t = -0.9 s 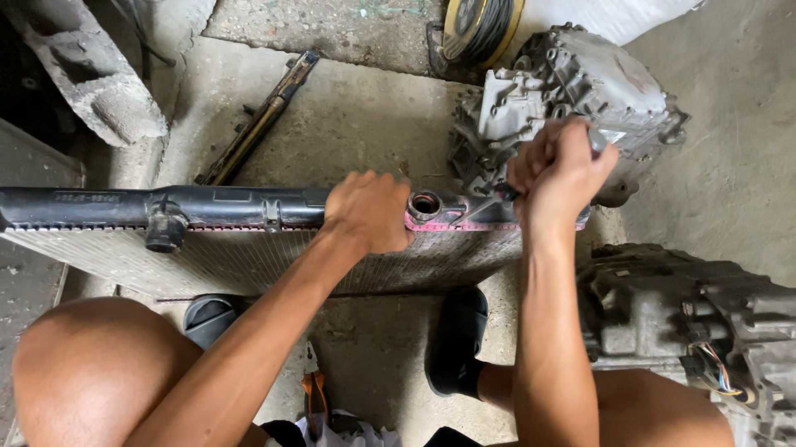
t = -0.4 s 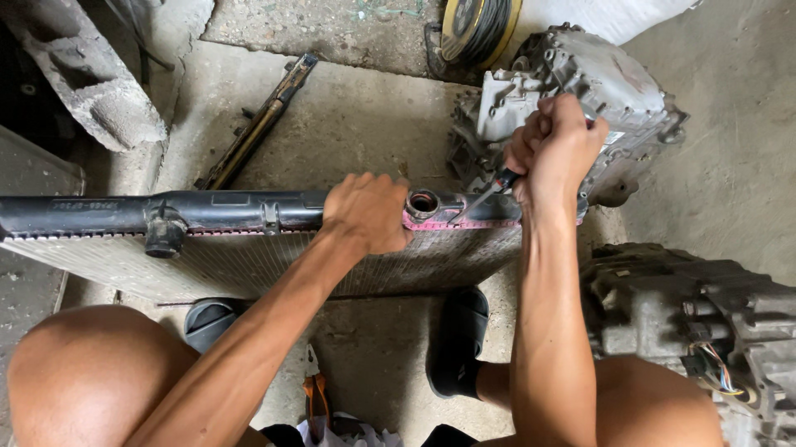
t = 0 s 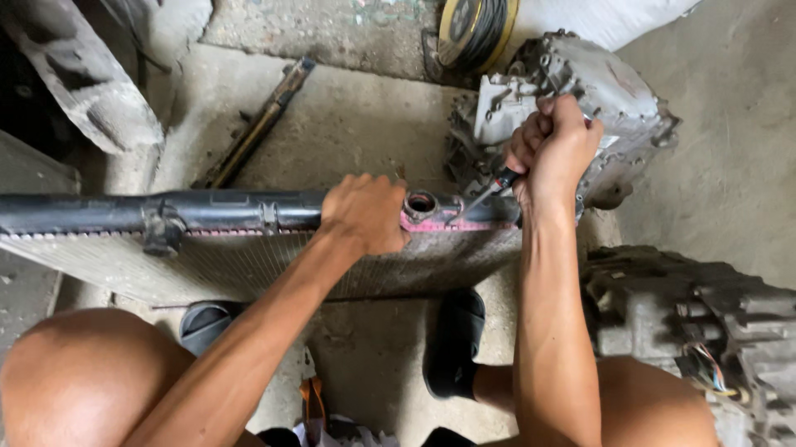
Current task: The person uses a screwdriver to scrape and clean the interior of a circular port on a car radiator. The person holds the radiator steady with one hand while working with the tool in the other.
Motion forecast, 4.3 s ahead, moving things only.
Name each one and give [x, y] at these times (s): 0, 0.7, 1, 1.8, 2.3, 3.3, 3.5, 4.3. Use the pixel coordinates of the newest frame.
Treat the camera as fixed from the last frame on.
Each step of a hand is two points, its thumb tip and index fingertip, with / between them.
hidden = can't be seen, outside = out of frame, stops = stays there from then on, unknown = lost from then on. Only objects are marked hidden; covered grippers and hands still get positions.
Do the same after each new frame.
screwdriver with black and red handle: [505, 180] [506, 186] [504, 181] [517, 192] [488, 220] [500, 195] [501, 189] [501, 181]
right hand: [558, 97]/[548, 122] [561, 106]/[557, 138] [558, 100]/[554, 127] [578, 125]/[575, 162] [533, 187]/[531, 224] [556, 128]/[550, 155] [554, 119]/[546, 145] [549, 104]/[547, 137]

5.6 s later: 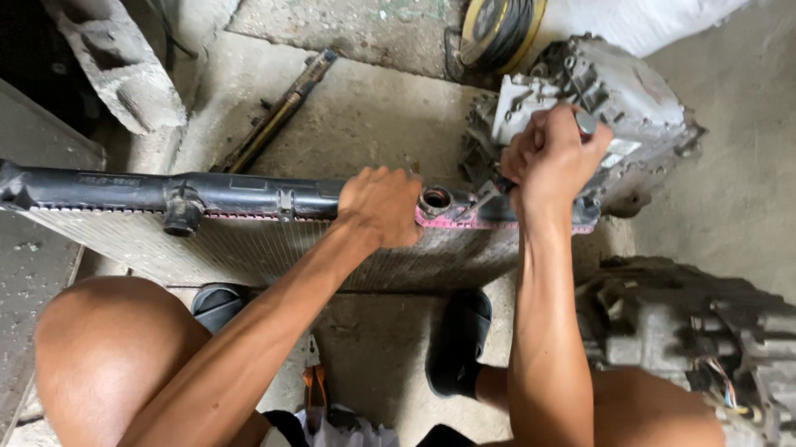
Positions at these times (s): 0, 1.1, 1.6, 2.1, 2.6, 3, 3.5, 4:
screwdriver with black and red handle: [507, 181] [505, 179] [508, 177] [529, 203] [537, 200] [532, 192] [535, 187] [537, 185]
right hand: [554, 108]/[543, 136] [553, 96]/[547, 122] [555, 95]/[551, 115] [604, 144]/[596, 182] [620, 143]/[609, 171] [612, 129]/[601, 161] [614, 122]/[603, 146] [617, 118]/[603, 141]

